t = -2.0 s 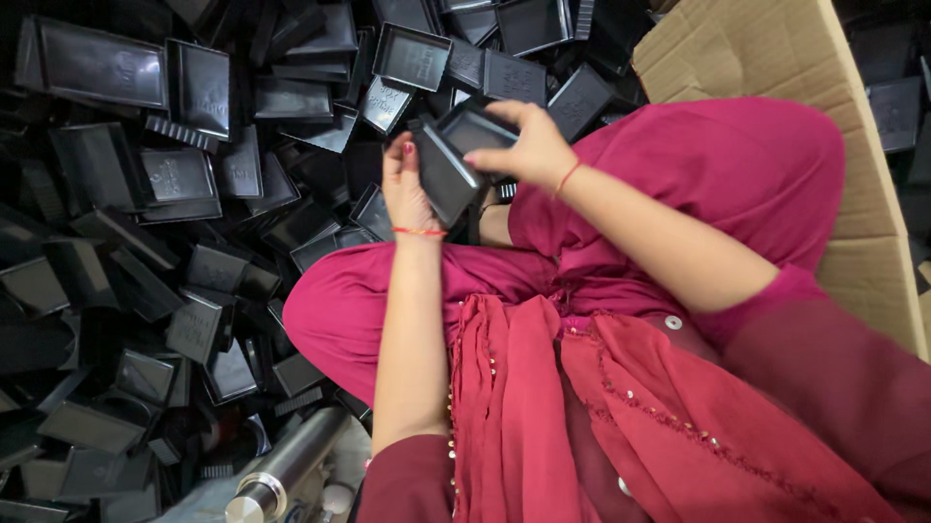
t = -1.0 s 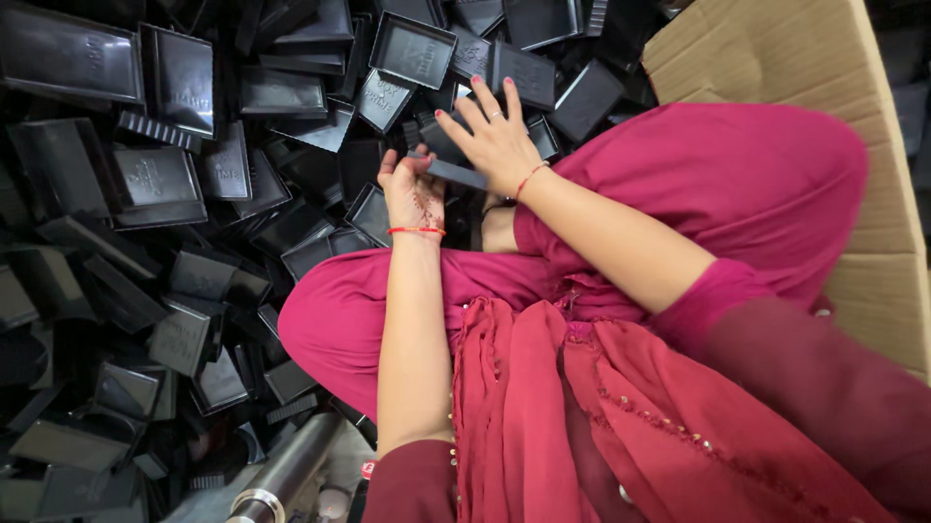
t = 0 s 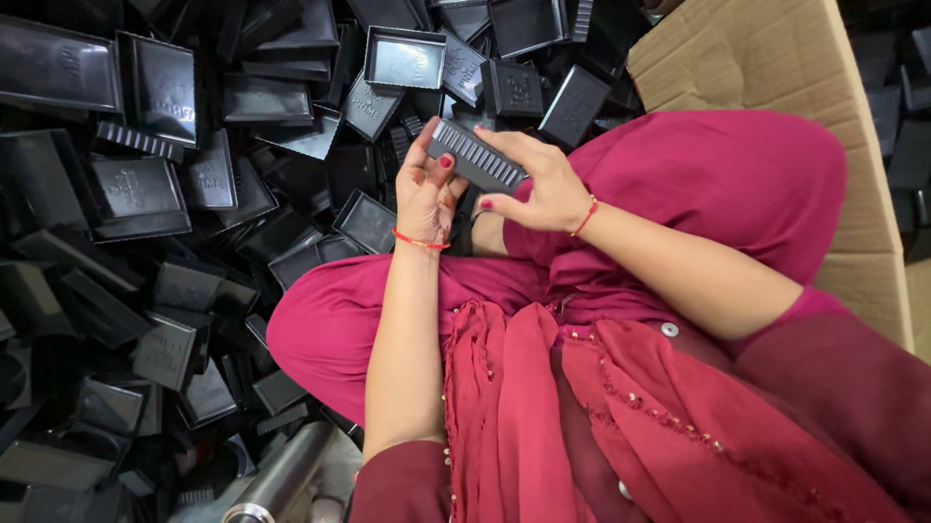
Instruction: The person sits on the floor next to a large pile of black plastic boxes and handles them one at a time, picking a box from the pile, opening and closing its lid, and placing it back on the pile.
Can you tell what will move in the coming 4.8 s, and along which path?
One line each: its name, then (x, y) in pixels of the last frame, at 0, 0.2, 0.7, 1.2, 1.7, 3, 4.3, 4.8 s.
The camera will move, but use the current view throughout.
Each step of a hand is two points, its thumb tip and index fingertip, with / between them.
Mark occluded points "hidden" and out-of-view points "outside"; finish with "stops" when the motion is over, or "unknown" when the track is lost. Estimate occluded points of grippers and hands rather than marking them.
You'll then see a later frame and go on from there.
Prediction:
black plastic box tray: (468, 167) (471, 165) (472, 157) (685, 7) hidden hidden hidden hidden
black ribbed plastic lid: (479, 153) (479, 150) (474, 148) (685, 3) hidden hidden hidden hidden
black plastic box tray: hidden hidden hidden hidden hidden (273, 78) (454, 143) (461, 174)
black ribbed plastic lid: (514, 89) (514, 89) (514, 89) (514, 89) (514, 89) (466, 78) (516, 111) (476, 166)
left hand: (449, 158)/(438, 120) (448, 156)/(436, 118) (449, 150)/(438, 127) (364, 133)/(386, 115) (293, 161)/(284, 157) (314, 110)/(299, 49) (432, 144)/(419, 114) (444, 166)/(439, 136)
right hand: (491, 202)/(484, 134) (488, 189)/(479, 129) (487, 177)/(476, 150) (705, 17)/(651, 31) (507, 58)/(523, 7) (464, 111)/(477, 63) (511, 146)/(490, 83) (489, 206)/(466, 141)

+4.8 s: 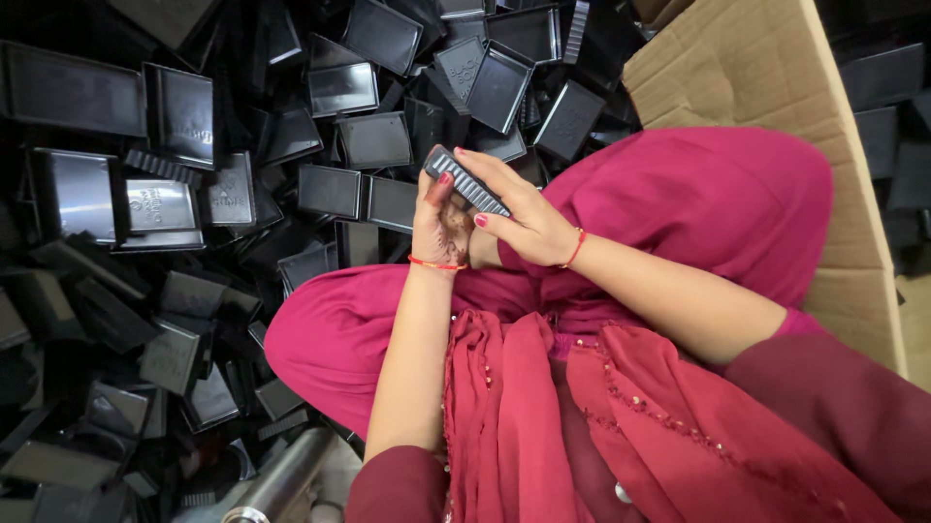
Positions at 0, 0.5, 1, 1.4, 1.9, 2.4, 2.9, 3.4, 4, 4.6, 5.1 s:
black plastic box tray: (460, 186) (464, 189) (469, 188) (465, 193) (503, 98) hidden hidden hidden hidden hidden hidden
black ribbed plastic lid: (470, 180) (485, 160) (479, 174) (467, 185) (508, 94) hidden hidden hidden hidden hidden hidden
black plastic box tray: (375, 141) (375, 141) (375, 141) (375, 141) (375, 141) (375, 141) (378, 142) (423, 154) (438, 157) (471, 172) (453, 204)
black ribbed plastic lid: (499, 89) (499, 89) (499, 89) (499, 89) (499, 89) (499, 89) (505, 107) (488, 155) (472, 159) (481, 160) (456, 197)
left hand: (444, 178)/(440, 149) (451, 177)/(455, 146) (450, 178)/(457, 157) (441, 161)/(441, 155) (363, 163)/(383, 145) (338, 132)/(327, 122) (403, 161)/(378, 122) (415, 160)/(402, 142) (444, 173)/(413, 125) (471, 178)/(444, 136) (390, 154)/(419, 171)
right hand: (485, 218)/(463, 154) (502, 200)/(493, 139) (500, 202)/(481, 153) (486, 221)/(466, 168) (538, 124)/(536, 119) (527, 87)/(529, 57) (500, 170)/(508, 141) (507, 121)/(497, 107) (484, 182)/(479, 122) (495, 175)/(482, 133) (470, 224)/(460, 192)

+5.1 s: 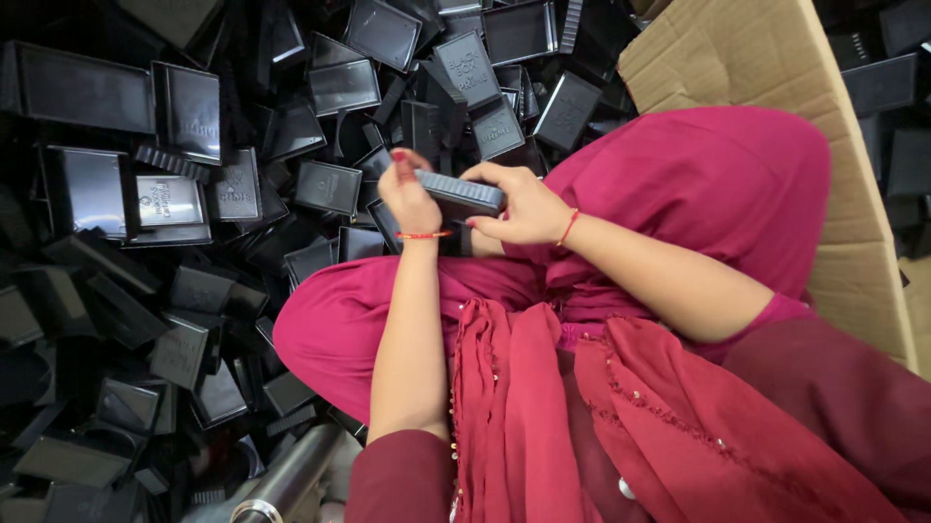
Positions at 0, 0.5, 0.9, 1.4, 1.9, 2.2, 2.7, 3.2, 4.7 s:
black plastic box tray: (458, 199) (737, 3) hidden hidden hidden hidden hidden hidden hidden
black ribbed plastic lid: (461, 190) (743, 2) hidden hidden hidden hidden hidden hidden hidden
black plastic box tray: (327, 187) (327, 187) (327, 187) (325, 184) (426, 145) (449, 149) (456, 153) (460, 154) hidden
black ribbed plastic lid: (496, 129) (496, 129) (496, 129) (494, 124) (484, 96) (470, 125) (469, 136) (465, 145) hidden
left hand: (395, 151)/(424, 169) (310, 153)/(352, 137) (302, 147)/(304, 147) (374, 150)/(335, 121) (393, 136)/(387, 128) (404, 152)/(426, 115) (436, 153)/(427, 121) (434, 150)/(439, 136) (365, 144)/(341, 88)
right hand: (476, 220)/(465, 188) outside/(704, 0) (494, 147)/(495, 109) (493, 184)/(495, 168) (497, 143)/(485, 93) (479, 170)/(463, 118) (500, 163)/(474, 125) (487, 187)/(471, 137) (484, 173)/(479, 139)

